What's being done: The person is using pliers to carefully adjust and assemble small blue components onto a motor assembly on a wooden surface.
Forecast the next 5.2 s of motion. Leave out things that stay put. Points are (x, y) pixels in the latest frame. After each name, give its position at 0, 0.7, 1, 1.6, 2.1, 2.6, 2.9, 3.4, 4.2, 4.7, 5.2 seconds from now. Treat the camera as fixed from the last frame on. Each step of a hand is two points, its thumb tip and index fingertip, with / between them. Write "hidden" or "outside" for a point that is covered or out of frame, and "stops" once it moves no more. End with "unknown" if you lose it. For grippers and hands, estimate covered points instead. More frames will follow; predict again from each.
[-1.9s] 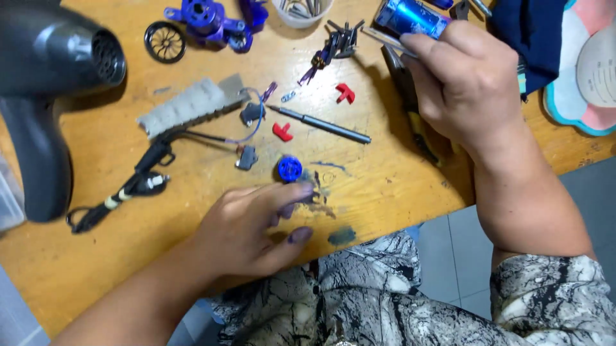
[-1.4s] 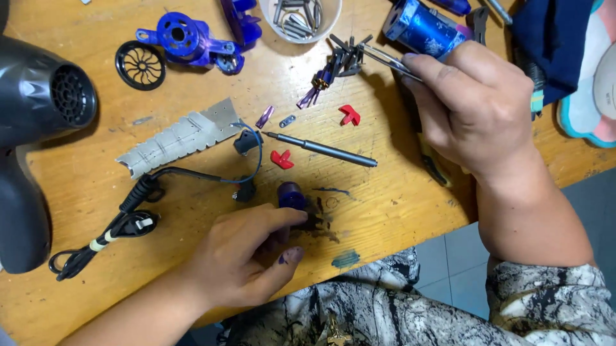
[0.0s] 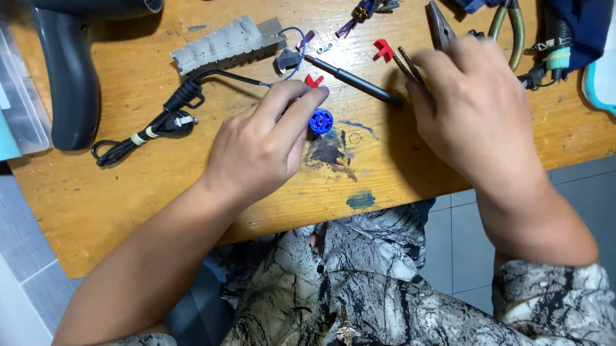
red plastic switch cap: (314, 83) (313, 88) (317, 91) (328, 90) outside outside outside outside hidden hidden (354, 55)
black rocker switch: (286, 98) (286, 98) (286, 98) (286, 98) (286, 98) (286, 98) (286, 98) (286, 98) (285, 92) (312, 96) (315, 110)
left hand: (293, 113)/(318, 85) (291, 114)/(306, 88) (293, 123)/(305, 96) (304, 124)/(313, 101) (320, 155)/(331, 112) (321, 161)/(337, 114) (323, 162)/(339, 123) (320, 167)/(335, 126) (277, 106)/(274, 81) (307, 119)/(311, 98) (302, 135)/(311, 109)
right hand: (415, 80)/(419, 59) (340, 82)/(333, 48) (332, 95)/(320, 77) (335, 98)/(332, 80) outside outside outside outside (355, 78)/(338, 51) (326, 106)/(312, 68) (326, 115)/(319, 83)

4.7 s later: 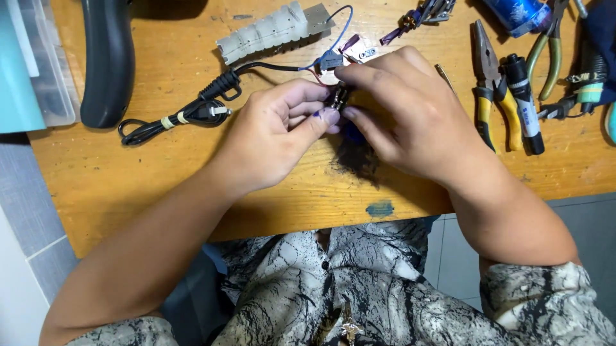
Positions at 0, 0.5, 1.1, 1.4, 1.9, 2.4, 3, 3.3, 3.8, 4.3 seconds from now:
black rocker switch: (337, 98) (339, 112) (332, 104) (334, 108) (330, 109) (333, 111) (344, 126) (344, 127) (364, 92) (366, 99)
left hand: (330, 121)/(336, 100) (325, 137)/(336, 111) (315, 120)/(339, 120) (319, 122)/(337, 125) (316, 120)/(342, 124) (317, 117)/(334, 152) (339, 145)/(335, 126) (334, 145)/(323, 125) (340, 150)/(339, 134) (316, 110)/(307, 81)
right hand: (351, 109)/(344, 70) (351, 118)/(349, 86) (352, 116)/(353, 96) (354, 112)/(359, 108) (345, 122)/(355, 111) (350, 118)/(357, 105) (356, 122)/(349, 101) (358, 150)/(344, 108) (374, 103)/(358, 70) (377, 109)/(364, 80)

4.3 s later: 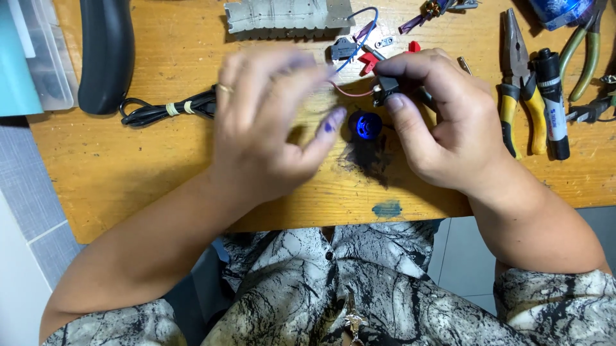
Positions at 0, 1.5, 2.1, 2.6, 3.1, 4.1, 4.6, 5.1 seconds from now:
black rocker switch: (386, 88) (373, 96) (371, 107) (380, 99) (379, 100) (371, 101) (375, 98) (341, 83)
left hand: (332, 99)/(325, 67) (342, 107)/(344, 96) (341, 105)/(340, 96) (341, 107)/(342, 98) (343, 109)/(346, 101) (344, 109)/(345, 100) (346, 108)/(345, 99) (323, 94)/(325, 85)
right hand: (397, 101)/(387, 68) (382, 109)/(376, 77) (383, 111)/(370, 97) (381, 115)/(371, 84) (381, 108)/(376, 97) (371, 115)/(375, 85) (377, 112)/(381, 88) (444, 61)/(446, 15)

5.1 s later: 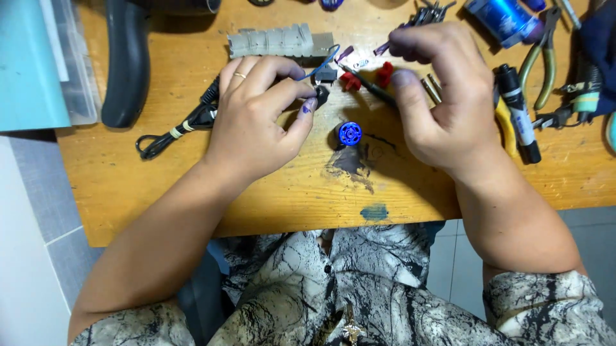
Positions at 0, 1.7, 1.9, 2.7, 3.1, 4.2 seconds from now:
black rocker switch: (321, 95) (306, 92) stops
bundled black power cord: (185, 125) hidden hidden hidden hidden (172, 129)
slim gray screwdriver: (373, 89) (373, 89) (373, 89) (373, 89) (373, 89) (386, 90)
round blue motor end cap: (330, 3) (330, 3) (330, 3) outside outside (322, 104)
left hand: (307, 105)/(308, 98) (264, 10)/outside outside (340, 8)/outside outside (322, 125)/(329, 87)
right hand: (401, 74)/(397, 38) (402, 74)/(397, 54) (406, 70)/(400, 54) (390, 87)/(388, 66) (440, 63)/(434, 34) (397, 107)/(390, 71)

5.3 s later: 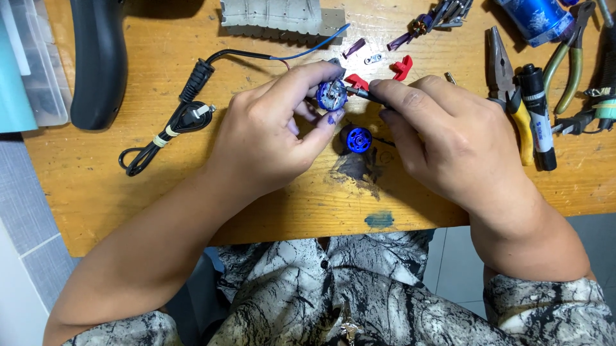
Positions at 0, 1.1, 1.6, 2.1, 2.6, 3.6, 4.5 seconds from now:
slim gray screwdriver: (375, 97) (368, 104) (376, 102) (390, 124) (394, 94) (418, 110) (421, 92)
round blue motor end cap: (331, 95) (326, 91) (328, 91) (352, 118) (367, 107) (355, 121) (353, 122)
left hand: (330, 116)/(333, 68) (328, 114)/(327, 64) (332, 118)/(333, 65) (350, 137)/(367, 105) (345, 140)/(358, 86) (352, 138)/(348, 104) (347, 134)/(354, 92)
right hand: (396, 109)/(379, 83) (392, 114)/(375, 89) (397, 116)/(382, 86) (369, 134)/(375, 105) (385, 126)/(380, 98) (377, 138)/(376, 125) (415, 107)/(408, 80)

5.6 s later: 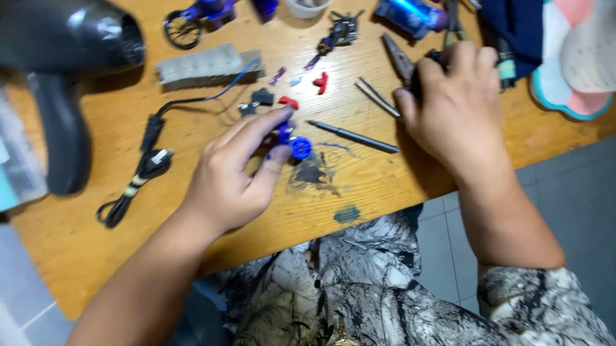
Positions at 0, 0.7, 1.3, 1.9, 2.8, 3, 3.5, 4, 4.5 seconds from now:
round blue motor end cap: (283, 132) (265, 121) (256, 121) (253, 129) (250, 132) (251, 132) (250, 130) stops
yellow-handled needle-nose pliers: (412, 79) (361, 94) (309, 115) (317, 120) (319, 121) (318, 121) (317, 119) (318, 103) (313, 108)
left hand: (283, 146)/(288, 107) (247, 128)/(278, 99) (242, 132)/(268, 102) (250, 149)/(272, 129) (240, 142)/(266, 140) (239, 139)/(266, 140) (236, 137)/(264, 134) (233, 141)/(265, 108) (234, 141)/(267, 111)
right hand: (404, 86)/(428, 67) (359, 96)/(403, 47) (325, 133)/(348, 121) (327, 128)/(346, 128) (330, 121)/(346, 129) (329, 121)/(346, 129) (333, 117)/(347, 125) (327, 122)/(354, 118) (323, 131)/(350, 123)

